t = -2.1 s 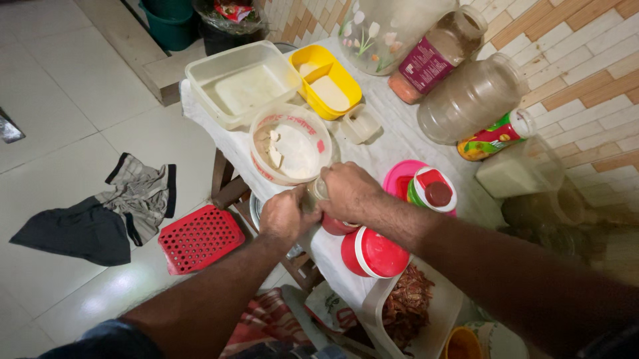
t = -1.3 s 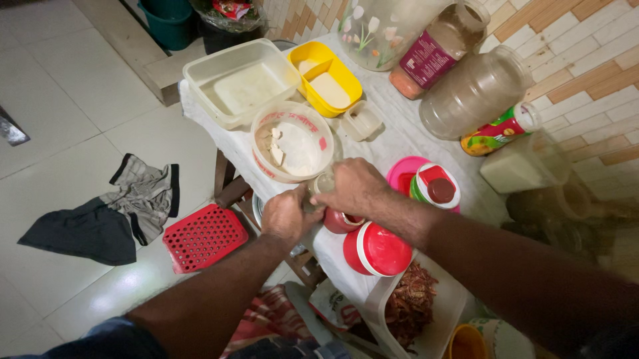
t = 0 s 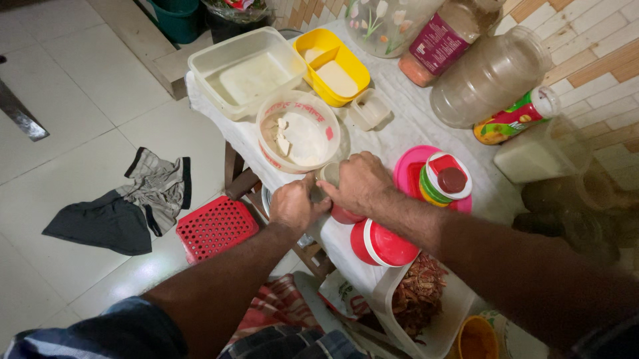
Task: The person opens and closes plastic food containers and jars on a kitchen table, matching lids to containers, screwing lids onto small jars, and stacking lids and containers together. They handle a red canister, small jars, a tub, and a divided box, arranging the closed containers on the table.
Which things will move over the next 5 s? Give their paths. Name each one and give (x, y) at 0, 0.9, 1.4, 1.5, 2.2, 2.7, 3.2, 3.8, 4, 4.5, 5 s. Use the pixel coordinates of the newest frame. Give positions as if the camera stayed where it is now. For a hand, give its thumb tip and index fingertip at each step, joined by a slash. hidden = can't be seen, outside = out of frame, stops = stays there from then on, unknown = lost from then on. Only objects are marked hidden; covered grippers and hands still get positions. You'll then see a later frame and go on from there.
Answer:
left hand: (329, 202)/(314, 181) (330, 201)/(315, 182) (331, 202)/(314, 176) (331, 204)/(316, 187) (328, 203)/(316, 190) (325, 207)/(313, 185) (327, 206)/(311, 186) (328, 200)/(310, 182) (328, 201)/(309, 182) (326, 206)/(318, 180) (311, 220)/(298, 195)
right hand: (323, 188)/(351, 181) (320, 188)/(356, 175) (316, 177)/(359, 179) (319, 183)/(353, 164) (328, 195)/(344, 174) (316, 184)/(353, 175) (338, 199)/(347, 178) (329, 196)/(341, 175) (328, 195)/(342, 173) (365, 177)/(381, 157) (442, 185)/(460, 169)

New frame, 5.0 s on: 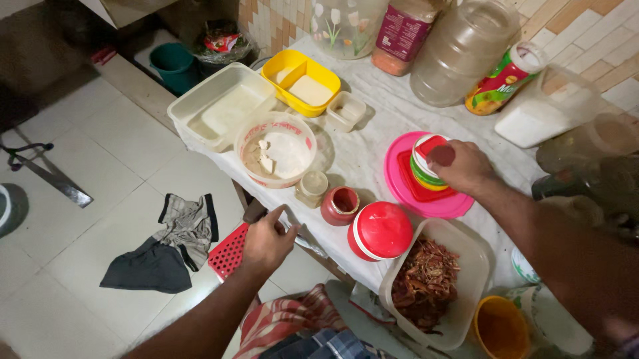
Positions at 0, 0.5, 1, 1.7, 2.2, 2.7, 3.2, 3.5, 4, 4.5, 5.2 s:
maroon round jar lid: (441, 156) (433, 153) (344, 201) (333, 204) stops
left hand: (298, 228)/(283, 208) (305, 240)/(286, 218) (332, 243)/(311, 206) (338, 231)/(317, 198) (339, 227)/(321, 203) (339, 229)/(319, 200) (338, 228)/(322, 203) (339, 228)/(321, 204) (339, 227)/(322, 203) (340, 228)/(327, 209) (340, 224)/(326, 211)
right hand: (430, 167)/(448, 146) (418, 162)/(431, 140) (344, 220)/(343, 184) (339, 221)/(333, 187) (330, 220)/(345, 195) (338, 222)/(340, 196) (317, 201)/(354, 185) (336, 215)/(341, 196) (338, 222)/(348, 199) (329, 219)/(346, 197) (336, 220)/(343, 198)

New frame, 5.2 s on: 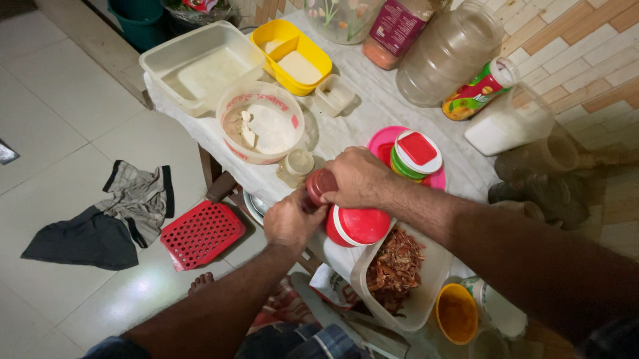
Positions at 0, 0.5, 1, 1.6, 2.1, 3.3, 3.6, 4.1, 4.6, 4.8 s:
small red square lid: (417, 149) (417, 149) (418, 148) (416, 145) (415, 132) (343, 94) (339, 91) (336, 87) stops
left hand: (328, 207)/(314, 193) (328, 210)/(315, 188) (287, 235)/(274, 226) (272, 231)/(262, 226) (279, 193)/(264, 186) (292, 80)/(283, 75) (287, 79)/(278, 76) (285, 84)/(278, 82) (294, 86)/(287, 85) (299, 90)/(290, 90)
right hand: (326, 201)/(335, 180) (323, 205)/(335, 175) (416, 152)/(432, 138) (408, 162)/(422, 148) (405, 149)/(421, 122) (342, 117)/(354, 87) (338, 115)/(349, 85) (332, 111)/(347, 84) stops

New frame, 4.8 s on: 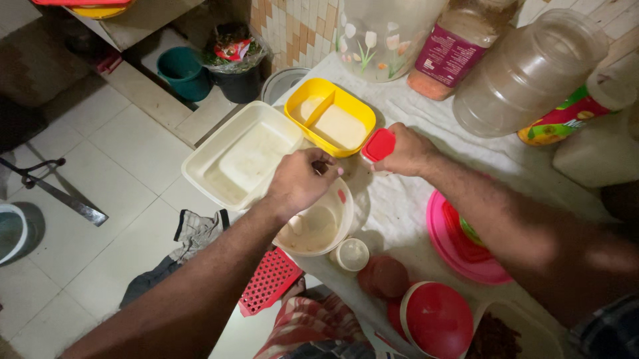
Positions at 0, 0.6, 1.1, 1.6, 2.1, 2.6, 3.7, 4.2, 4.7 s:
small red square lid: (378, 146) (403, 147) (424, 167) (436, 165) (425, 165) (417, 150) (400, 146) (390, 148) (384, 150)
small clear square container: (373, 159) (391, 158) (413, 170) (422, 157) (426, 150) (415, 163) (401, 157) (389, 159) (381, 161)
left hand: (339, 171)/(329, 167) (387, 144)/(362, 137) (414, 169)/(405, 134) (428, 168)/(410, 132) (409, 117)/(398, 147) (370, 116)/(390, 144) (343, 107)/(340, 128) (334, 130)/(332, 146) (342, 142)/(338, 156)
right hand: (373, 169)/(388, 134) (388, 173)/(407, 118) (443, 119)/(420, 135) (465, 130)/(431, 135) (464, 118)/(423, 143) (468, 120)/(429, 154) (419, 140)/(414, 146) (408, 143)/(403, 154) (402, 146)/(397, 158)

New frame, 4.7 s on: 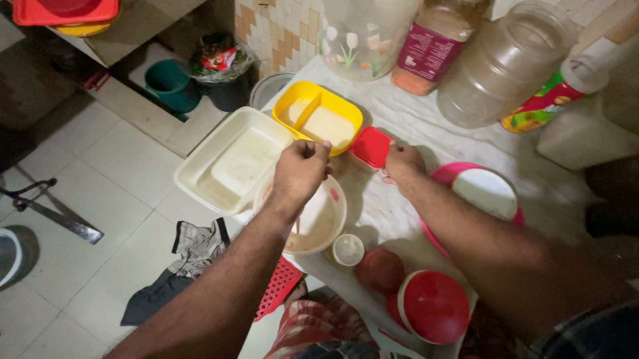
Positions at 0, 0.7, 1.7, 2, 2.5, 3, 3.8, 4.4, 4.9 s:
white round tub lid: (485, 194) (485, 194) (544, 187) (577, 319) outside outside outside outside outside
left hand: (328, 142)/(326, 155) (352, 184)/(351, 193) (398, 260)/(390, 266) (453, 275)/(452, 281) (505, 346)/outside outside outside outside outside/(610, 331)
right hand: (390, 142)/(387, 154) (524, 203)/(527, 206) (569, 203)/(558, 205) (614, 319)/(623, 311) outside outside outside outside outside

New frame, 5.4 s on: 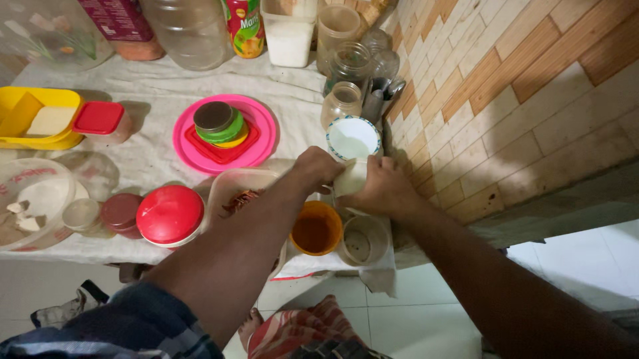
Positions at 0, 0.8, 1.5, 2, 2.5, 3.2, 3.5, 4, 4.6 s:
white round tub lid: (356, 182) (363, 186) (363, 173) (369, 170) (363, 148) (331, 176) (337, 176) (330, 183) (329, 170)
white tub with green print: (354, 191) (362, 193) (360, 186) (358, 181) (326, 167) (287, 199) (295, 194) (289, 207) (293, 194)
left hand: (345, 167)/(339, 175) (348, 167)/(345, 168) (334, 156)/(335, 162) (332, 148)/(337, 150) (269, 126)/(337, 139) (284, 148)/(314, 157) (288, 154)/(318, 161) (278, 156)/(317, 166) (272, 153)/(319, 165)
right hand: (338, 206)/(374, 160) (387, 183)/(383, 187) (400, 166)/(397, 166) (402, 163)/(394, 166) (386, 152)/(371, 158) (332, 216)/(322, 124) (334, 141)/(331, 142) (327, 239)/(296, 129) (332, 225)/(325, 114)

